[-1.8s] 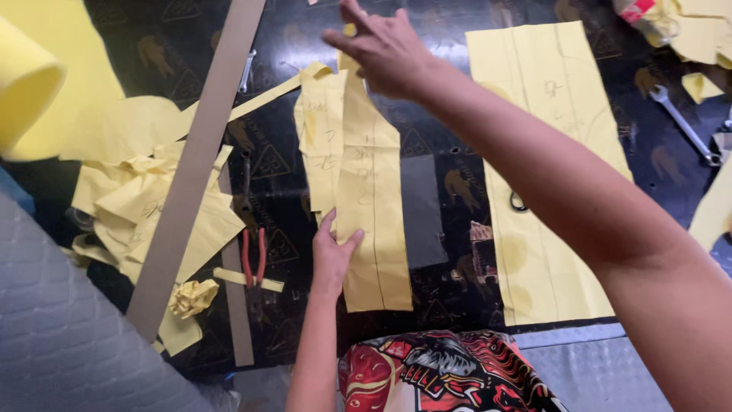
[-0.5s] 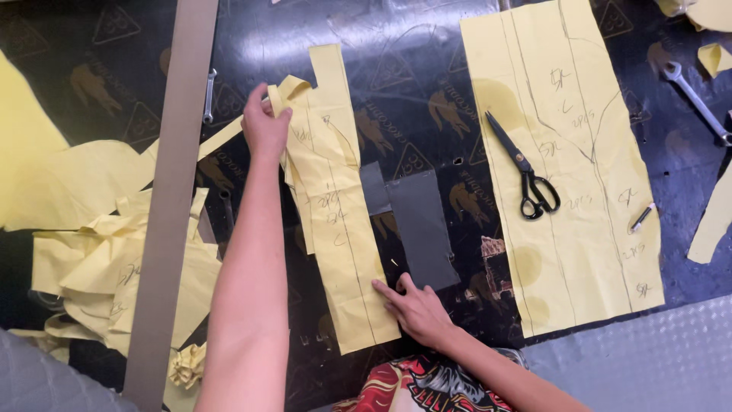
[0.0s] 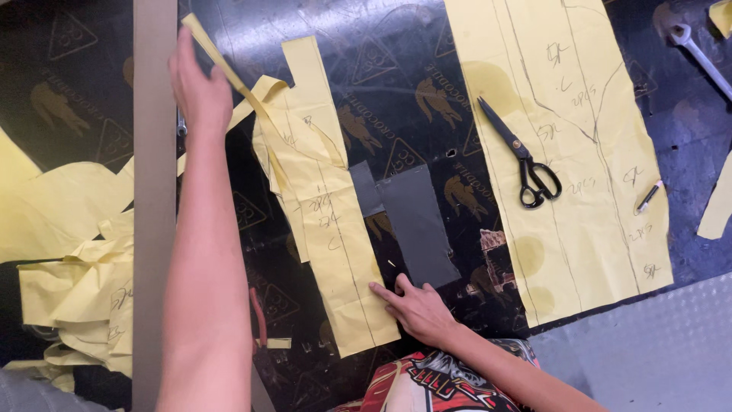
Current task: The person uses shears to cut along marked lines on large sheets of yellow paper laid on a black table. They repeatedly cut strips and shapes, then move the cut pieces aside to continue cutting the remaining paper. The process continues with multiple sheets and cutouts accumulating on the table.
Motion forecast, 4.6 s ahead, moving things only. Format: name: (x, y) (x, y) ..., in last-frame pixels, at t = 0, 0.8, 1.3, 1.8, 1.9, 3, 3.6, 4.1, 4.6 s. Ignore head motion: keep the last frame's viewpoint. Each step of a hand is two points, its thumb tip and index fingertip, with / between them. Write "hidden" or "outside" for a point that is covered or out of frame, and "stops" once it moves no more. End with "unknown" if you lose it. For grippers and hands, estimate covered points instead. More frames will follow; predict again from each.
black tailor's shears: (523, 156) (523, 156) (508, 153) (555, 221) (567, 243) (617, 376) (628, 389) (614, 367) (622, 383)
large marked yellow paper sheet: (560, 143) (560, 143) (560, 143) (560, 143) (560, 143) (560, 143) (560, 143) (553, 188) (549, 210)
yellow paper cutout with thin tail: (323, 208) (307, 189) stops
left hand: (223, 66)/(187, 22) (365, 191)/(335, 163) (492, 312)/(494, 293) (576, 314)/(579, 290) (582, 321)/(588, 295) (582, 333)/(594, 312) (585, 338)/(597, 320) (635, 336)/(622, 321) (593, 338)/(599, 321)
right hand: (390, 308)/(373, 283) (533, 241)/(544, 213) (549, 206)/(554, 188) (605, 262)/(589, 260) (618, 290)/(599, 281) outside/(623, 408) outside outside/(639, 396) outside/(630, 409)

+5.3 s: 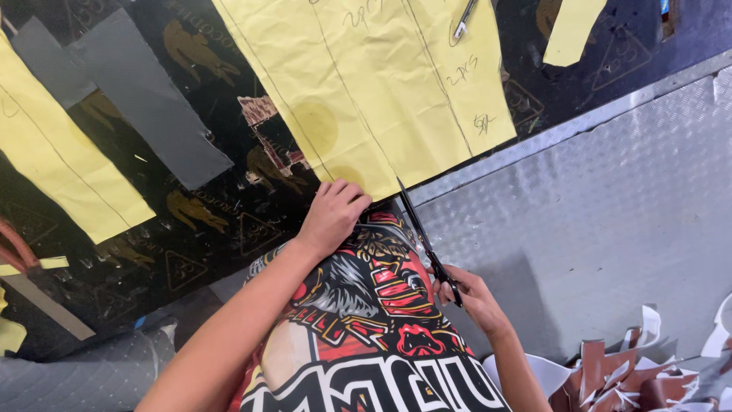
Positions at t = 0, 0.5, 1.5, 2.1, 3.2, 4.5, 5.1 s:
black tailor's shears: (430, 250) (432, 251) (422, 231) (415, 213) (391, 175) (358, 112) (348, 78)
large marked yellow paper sheet: (360, 63) (362, 65) (365, 58) (362, 57) (351, 36) outside outside
left hand: (359, 210)/(368, 202) (358, 212)/(368, 204) (356, 211)/(365, 204) (354, 216)/(362, 208) (351, 217)/(359, 212) (337, 201)/(345, 198) (335, 189)/(343, 188)
right hand: (440, 289)/(429, 270) (440, 292)/(430, 272) (430, 268)/(424, 255) (426, 248)/(419, 237) (401, 210)/(393, 204) (364, 147)/(362, 147) (357, 115)/(353, 116)

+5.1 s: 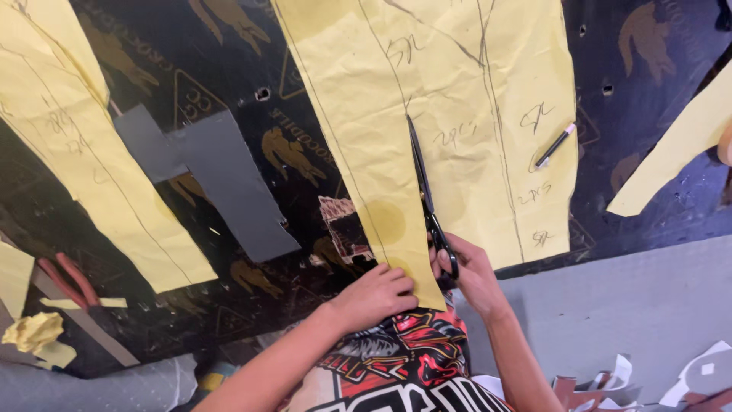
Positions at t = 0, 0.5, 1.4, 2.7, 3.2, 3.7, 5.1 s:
black tailor's shears: (429, 206) (429, 182) (431, 145) (416, 112) (398, 95) (386, 66) outside
large marked yellow paper sheet: (446, 103) (444, 90) (448, 90) (457, 34) stops
left hand: (402, 308)/(408, 306) (399, 298)/(404, 296) (396, 290)/(403, 286) (334, 69)/(315, 20) stops
right hand: (435, 250)/(426, 238) (442, 230)/(429, 214) (447, 191)/(435, 176) (428, 158)/(420, 148) (407, 143)/(401, 135) (392, 112)/(386, 108) (361, 25)/(356, 29)

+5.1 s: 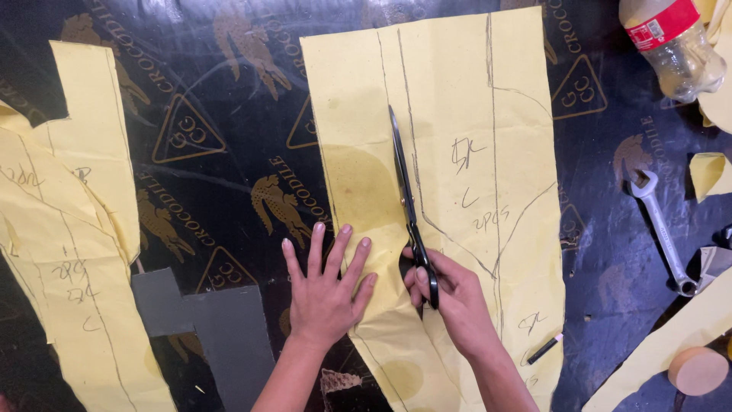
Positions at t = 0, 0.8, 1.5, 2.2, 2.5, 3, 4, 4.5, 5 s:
black tailor's shears: (411, 215) (401, 172) (434, 178) (561, 379) outside outside outside outside outside
large marked yellow paper sheet: (469, 235) (469, 235) (469, 235) (469, 235) (469, 235) (469, 235) (469, 235) (468, 249) (472, 267)
stained yellow paper strip: hidden hidden (361, 230) outside outside outside hidden hidden hidden
left hand: (372, 275)/(365, 239) (373, 276)/(366, 241) (380, 287)/(363, 249) outside outside outside outside (476, 346)/(457, 310) (446, 353)/(454, 306)
right hand: (415, 270)/(404, 255) (404, 225)/(394, 213) (433, 232)/(421, 218) outside/(533, 401) outside outside outside outside outside

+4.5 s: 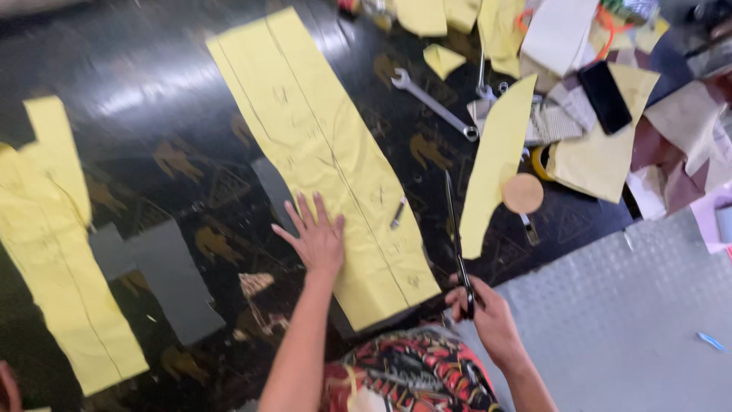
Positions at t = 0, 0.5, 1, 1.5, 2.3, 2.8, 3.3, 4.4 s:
black tailor's shears: (457, 252) (457, 229) (444, 235) (371, 268) (367, 285) (333, 282) (328, 259) (338, 253)
large marked yellow paper sheet: (327, 169) (322, 172) (255, 247) (241, 252) (241, 252) (241, 252) (246, 238) (250, 234)
black marking pencil with pink tip: (398, 213) (398, 213) (398, 213) hidden hidden (183, 163) (175, 176) (175, 176)
left hand: (339, 222)/(314, 199) (308, 224)/(300, 188) (185, 290)/(214, 259) (244, 279)/(241, 257) (212, 338)/(210, 332) (189, 172)/(180, 155) (304, 179)/(296, 154) (305, 178)/(297, 154)
right hand: (462, 295)/(452, 287) (464, 264)/(455, 258) (450, 273)/(442, 268) (378, 306)/(372, 298) (366, 316)/(360, 308) (329, 311)/(324, 304) (323, 291)/(320, 284) (336, 285)/(333, 279)

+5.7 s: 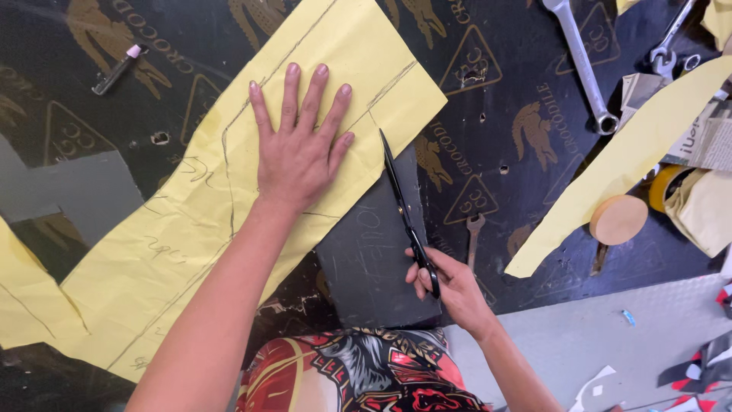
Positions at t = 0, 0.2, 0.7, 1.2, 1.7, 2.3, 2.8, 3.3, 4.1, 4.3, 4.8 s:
black tailor's shears: (407, 220) (408, 212) (414, 202) (409, 201) (389, 208) (354, 220) (333, 194) (321, 181) (322, 153) (333, 146) (349, 142)
large marked yellow paper sheet: (246, 206) (244, 208) (246, 214) (243, 215) (245, 210) (262, 217) (268, 211) (265, 209) (258, 207) stops
left hand: (353, 134)/(349, 86) (352, 135)/(349, 87) (353, 134)/(349, 88) (353, 134)/(349, 87) (330, 130)/(339, 86) (316, 119)/(330, 88) (299, 113)/(320, 83) (298, 110)/(318, 78) (299, 107)/(322, 76) stops
right hand: (418, 271)/(407, 253) (422, 266)/(411, 247) (432, 254)/(421, 236) (426, 252)/(414, 234) (393, 257)/(385, 239) (345, 256)/(340, 238) (313, 239)/(308, 220) (295, 223)/(291, 204) (289, 192)/(285, 175) (297, 187)/(293, 171) (316, 182)/(314, 166)

